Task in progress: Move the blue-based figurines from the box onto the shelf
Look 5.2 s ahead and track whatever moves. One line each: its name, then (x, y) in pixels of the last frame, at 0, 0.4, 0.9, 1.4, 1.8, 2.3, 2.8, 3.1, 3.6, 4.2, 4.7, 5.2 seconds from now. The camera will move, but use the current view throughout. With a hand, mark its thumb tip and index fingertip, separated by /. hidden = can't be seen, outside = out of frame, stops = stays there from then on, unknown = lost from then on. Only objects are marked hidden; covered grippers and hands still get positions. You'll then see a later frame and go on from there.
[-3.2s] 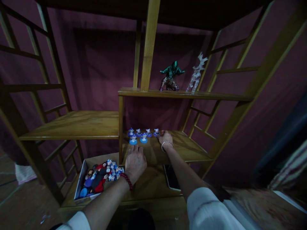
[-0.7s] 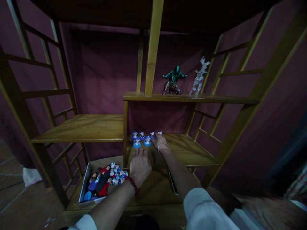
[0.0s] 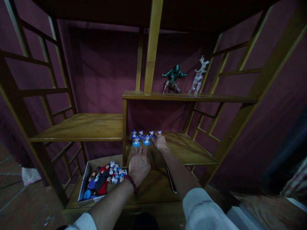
right hand: (150, 138)/(152, 137) (152, 137)/(154, 133) (153, 130)/(152, 127) (141, 133)/(141, 129) (140, 135)/(140, 133) (142, 134)/(140, 133) (142, 134)/(140, 133) (141, 135)/(140, 133) (148, 131)/(149, 128) (147, 142)/(149, 139) stops

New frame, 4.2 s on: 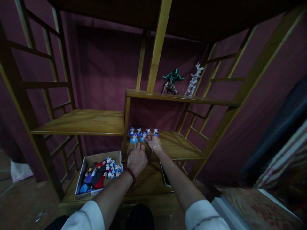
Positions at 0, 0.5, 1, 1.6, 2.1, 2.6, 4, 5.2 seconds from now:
left hand: (143, 153)/(143, 150) (143, 153)/(143, 150) (143, 153)/(143, 150) (143, 152)/(143, 150) (143, 153)/(144, 150) (143, 153)/(144, 150) (139, 167)/(142, 155) (114, 195)/(119, 180)
right hand: (145, 139)/(147, 136) (144, 139)/(145, 135) (144, 139)/(145, 136) (144, 140)/(145, 136) (143, 140)/(144, 136) (144, 140)/(145, 136) (144, 151)/(143, 148) (117, 184)/(111, 180)

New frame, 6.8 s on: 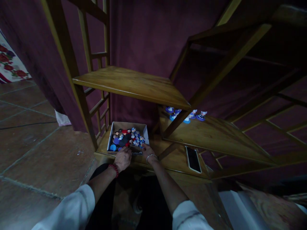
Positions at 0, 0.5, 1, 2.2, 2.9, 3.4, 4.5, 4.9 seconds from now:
left hand: (131, 153)/(132, 153) (132, 151)/(130, 153) (134, 151)/(133, 154) (129, 146)/(132, 147) (129, 147)/(132, 146) (129, 146)/(131, 145) (129, 144)/(129, 142) (127, 143)/(126, 139)

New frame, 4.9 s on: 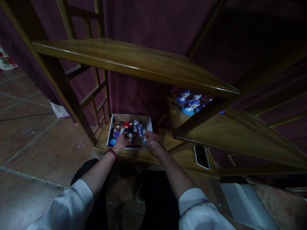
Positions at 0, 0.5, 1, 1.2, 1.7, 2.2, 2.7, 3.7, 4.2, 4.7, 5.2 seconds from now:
left hand: (130, 138)/(129, 133) (133, 140)/(133, 136) (136, 143)/(138, 141) (136, 144)/(138, 143) (136, 143)/(136, 143) (136, 143)/(135, 142) (134, 144)/(136, 143) (135, 142)/(135, 142) (134, 140)/(134, 139) (134, 138)/(135, 134) (135, 137)/(135, 134)
right hand: (146, 137)/(143, 136) (143, 145)/(141, 144) (146, 144)/(144, 143) (146, 143)/(145, 141) (147, 140)/(145, 139) unknown

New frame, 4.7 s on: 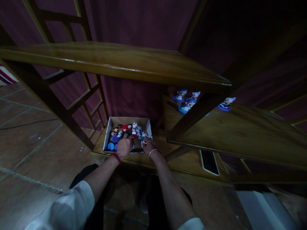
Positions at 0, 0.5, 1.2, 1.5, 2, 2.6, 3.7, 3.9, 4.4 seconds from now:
left hand: (131, 141)/(133, 137) (132, 141)/(132, 137) (131, 139)/(132, 137) (133, 139)/(134, 137) (136, 140)/(136, 138) (138, 139)/(138, 139) (138, 138)/(137, 139) (137, 138)/(136, 140) (134, 141)/(136, 142)

